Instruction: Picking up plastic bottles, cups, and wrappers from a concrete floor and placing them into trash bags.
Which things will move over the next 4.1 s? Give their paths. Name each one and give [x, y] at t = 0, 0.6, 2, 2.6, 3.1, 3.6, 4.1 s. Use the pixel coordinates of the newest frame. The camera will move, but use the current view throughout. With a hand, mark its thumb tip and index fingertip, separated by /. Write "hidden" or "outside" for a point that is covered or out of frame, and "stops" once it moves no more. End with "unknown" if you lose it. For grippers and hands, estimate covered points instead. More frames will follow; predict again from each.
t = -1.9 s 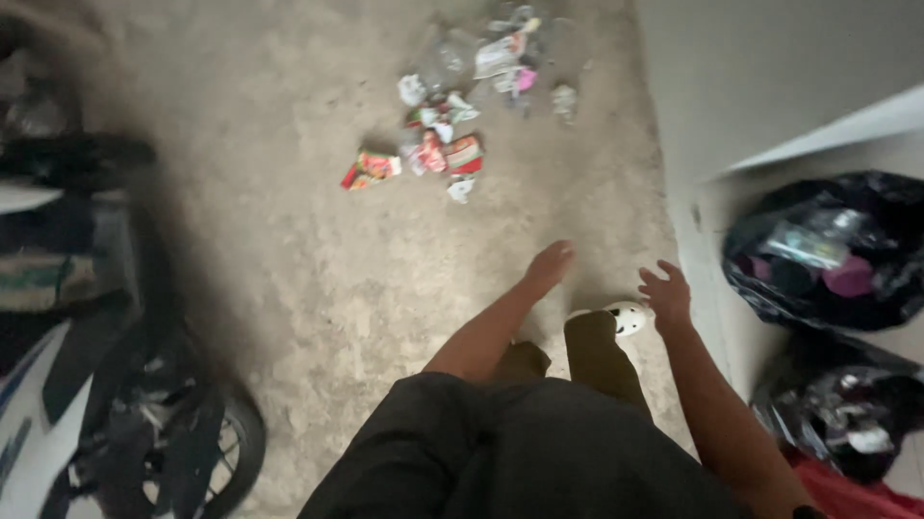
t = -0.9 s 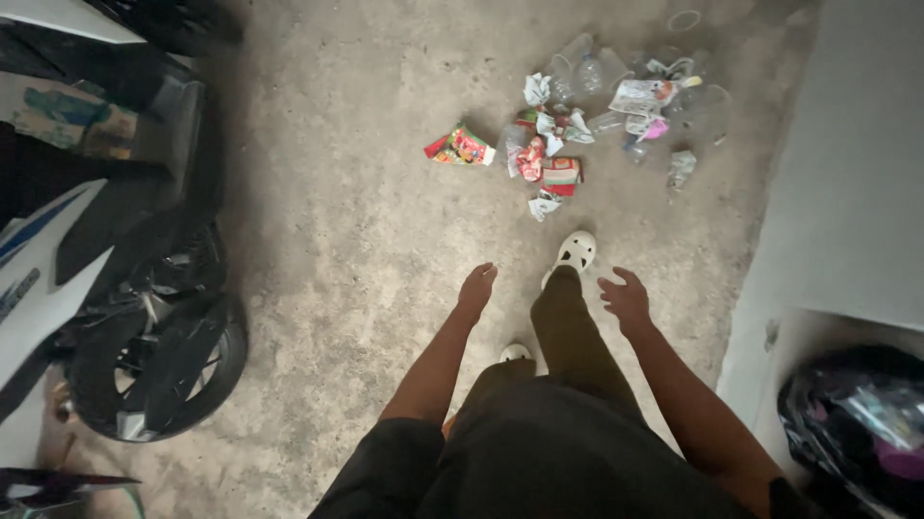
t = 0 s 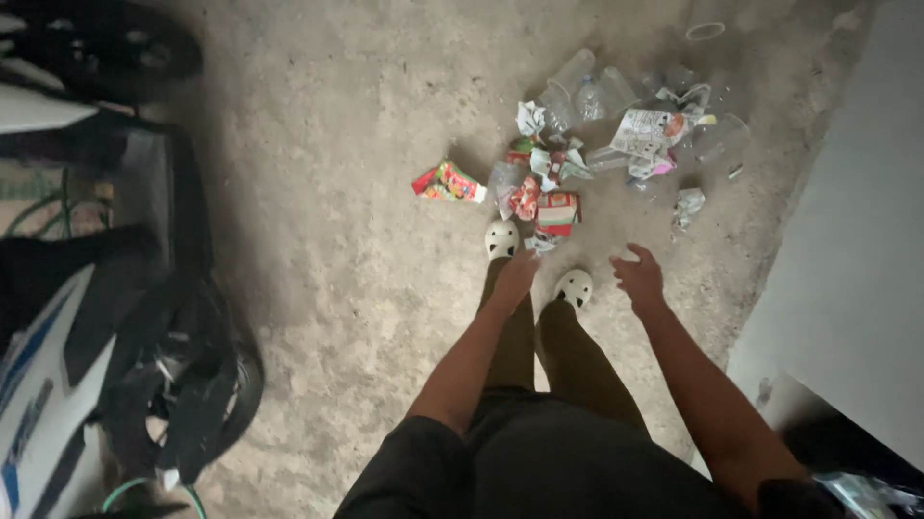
clear plastic bottle with blue neck ring: [589, 99] [589, 99] [545, 114] [543, 111] [547, 121] [567, 127] [592, 151]
left hand: [540, 258]/[540, 249] [530, 194]/[529, 187] [539, 128]/[532, 113] [537, 125]/[528, 115] [535, 123]/[529, 110] [541, 118]/[540, 111] [554, 145]/[553, 131]
right hand: [611, 257]/[627, 244] [595, 219]/[607, 206] [556, 139]/[554, 139] [553, 134]/[552, 131] [565, 143]/[562, 142] [584, 152]/[580, 153] [612, 175]/[607, 176]

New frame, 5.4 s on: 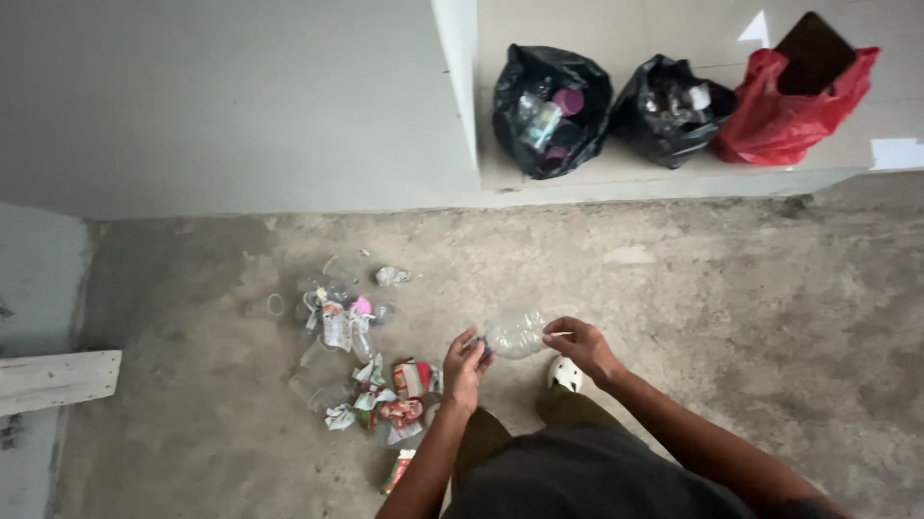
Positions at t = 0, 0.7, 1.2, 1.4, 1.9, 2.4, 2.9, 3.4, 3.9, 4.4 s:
clear plastic bottle with blue neck ring: [515, 334] [575, 316] [582, 257] [581, 227] [600, 185] [568, 127] [535, 146] [504, 130] [475, 137] [475, 137]
left hand: [480, 343]/[474, 328] [542, 324]/[537, 310] [547, 250]/[543, 239] [548, 214]/[546, 206] [561, 176]/[555, 175] [517, 164]/[508, 164] [507, 182]/[494, 185] [499, 144]/[484, 148] [497, 157]/[482, 163] [504, 144]/[485, 154]
right hand: [548, 340]/[549, 333] [613, 323]/[606, 324] [614, 253]/[608, 259] [617, 221]/[611, 226] [634, 164]/[627, 172] [585, 108]/[584, 114] [546, 127]/[550, 129] [514, 110]/[516, 110] [518, 122]/[513, 107] [517, 124]/[511, 112]

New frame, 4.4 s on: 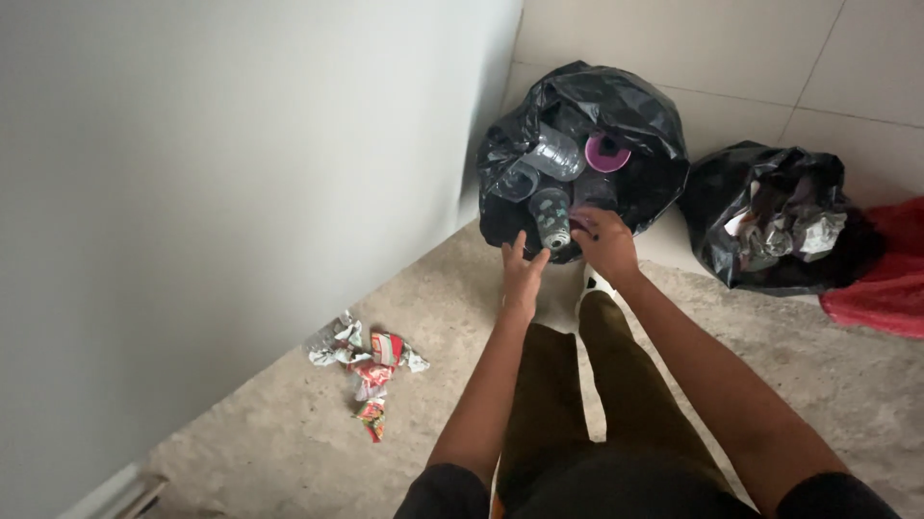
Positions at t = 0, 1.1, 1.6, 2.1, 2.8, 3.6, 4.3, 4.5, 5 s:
left hand: [545, 248]/[522, 231] [519, 373]/[509, 350] [485, 472]/[479, 450] outside/[500, 504] [471, 499]/[467, 475] [413, 484]/[415, 470] [407, 404]/[408, 399] [405, 385]/[406, 382] [395, 375]/[401, 371]
right hand: [574, 235]/[575, 211] [546, 339]/[545, 313] [516, 431]/[509, 401] [530, 473]/[522, 446] [481, 434]/[477, 409] [442, 431]/[439, 414] [399, 368]/[396, 356] [383, 358]/[380, 350] [368, 356]/[361, 348]

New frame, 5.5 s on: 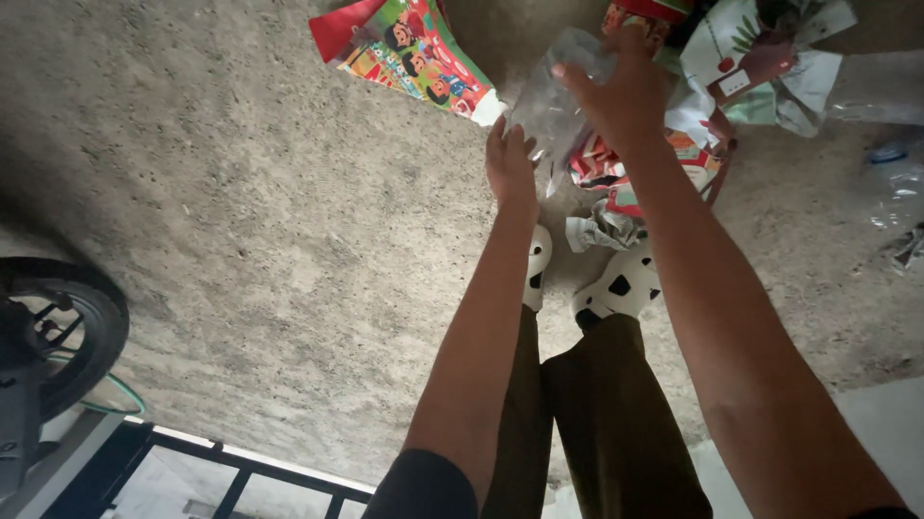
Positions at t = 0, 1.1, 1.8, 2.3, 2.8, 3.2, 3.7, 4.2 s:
wide clear plastic container: [556, 98] [627, 211] [837, 461] hidden hidden hidden hidden hidden
left hand: [517, 128]/[504, 116] [545, 212]/[526, 179] [575, 359]/[554, 278] outside outside outside outside outside
right hand: [561, 72]/[607, 35] [641, 247]/[722, 172] [842, 488]/outside outside unknown

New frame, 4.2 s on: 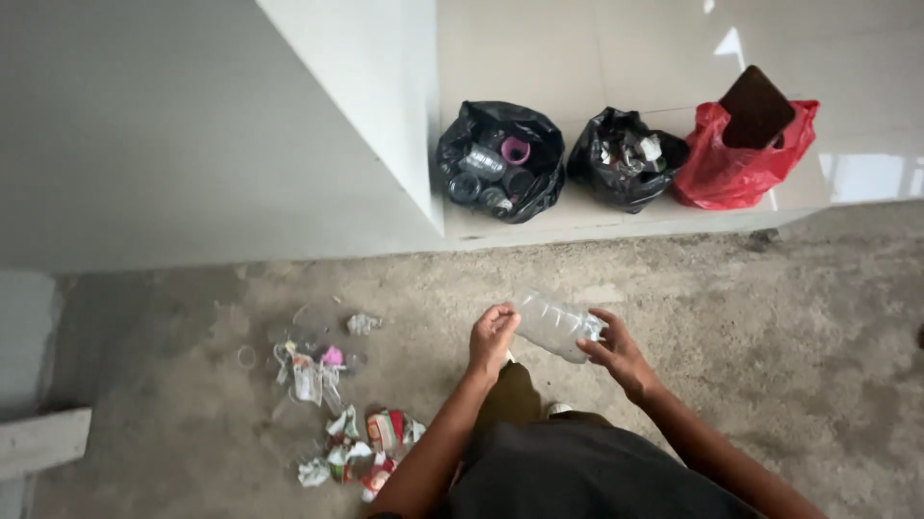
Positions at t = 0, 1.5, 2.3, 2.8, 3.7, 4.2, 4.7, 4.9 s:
wide clear plastic container: [556, 324] [514, 166] [478, 128] [465, 104] stops
large black trash bag of plastics: [501, 161] [501, 161] [501, 161] [477, 151] [465, 132] [464, 128] [482, 122] [482, 122]
left hand: [516, 317]/[515, 312] [503, 194]/[487, 198] [481, 171]/[471, 179] [458, 210]/[451, 219] [444, 176]/[432, 181] [450, 190]/[437, 192] [473, 204]/[460, 203] [484, 222]/[469, 221]
right hand: [579, 340]/[593, 311] [528, 183]/[548, 179] [508, 169]/[518, 153] [534, 187]/[531, 185] [526, 186]/[524, 167] [528, 186]/[521, 170] [532, 194]/[520, 177] [529, 214]/[514, 196]

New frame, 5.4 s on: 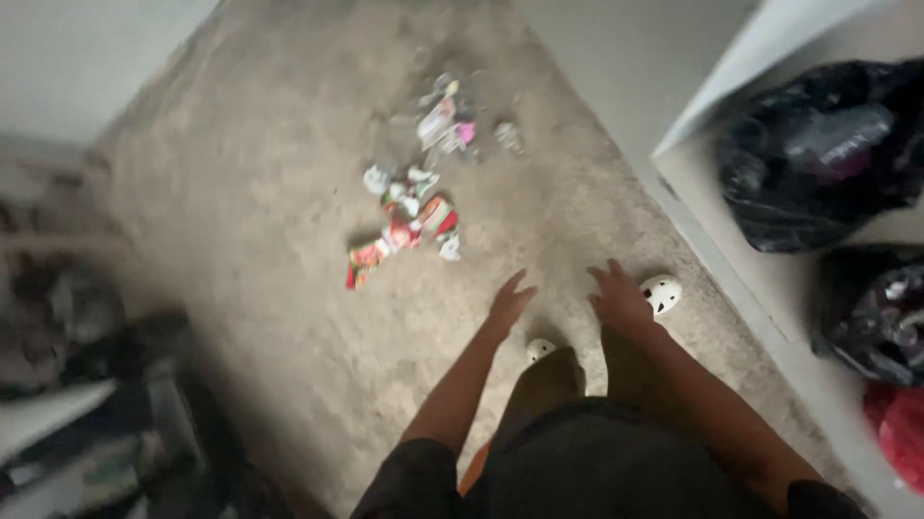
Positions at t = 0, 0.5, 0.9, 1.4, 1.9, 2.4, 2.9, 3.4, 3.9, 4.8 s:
coloring book page with yellow back: [437, 120] [437, 120] [437, 120] [437, 120] [437, 120] [437, 120] [437, 120] [437, 120] [446, 179] [426, 177]
left hand: [537, 290]/[525, 272] [476, 305]/[466, 291] [467, 321]/[462, 308] [475, 327]/[471, 315] [474, 308]/[471, 298] [487, 295]/[482, 287] [482, 243]/[487, 239] [465, 209]/[467, 203] [460, 200]/[465, 196] [467, 222]/[459, 215]
right hand: [589, 297]/[589, 265] [547, 319]/[536, 289] [537, 317]/[531, 286] [549, 291]/[543, 262] [540, 281]/[537, 257] [526, 263]/[517, 242] [507, 220]/[497, 210] [484, 214]/[477, 206] [481, 211]/[478, 200] [480, 197]/[474, 185]

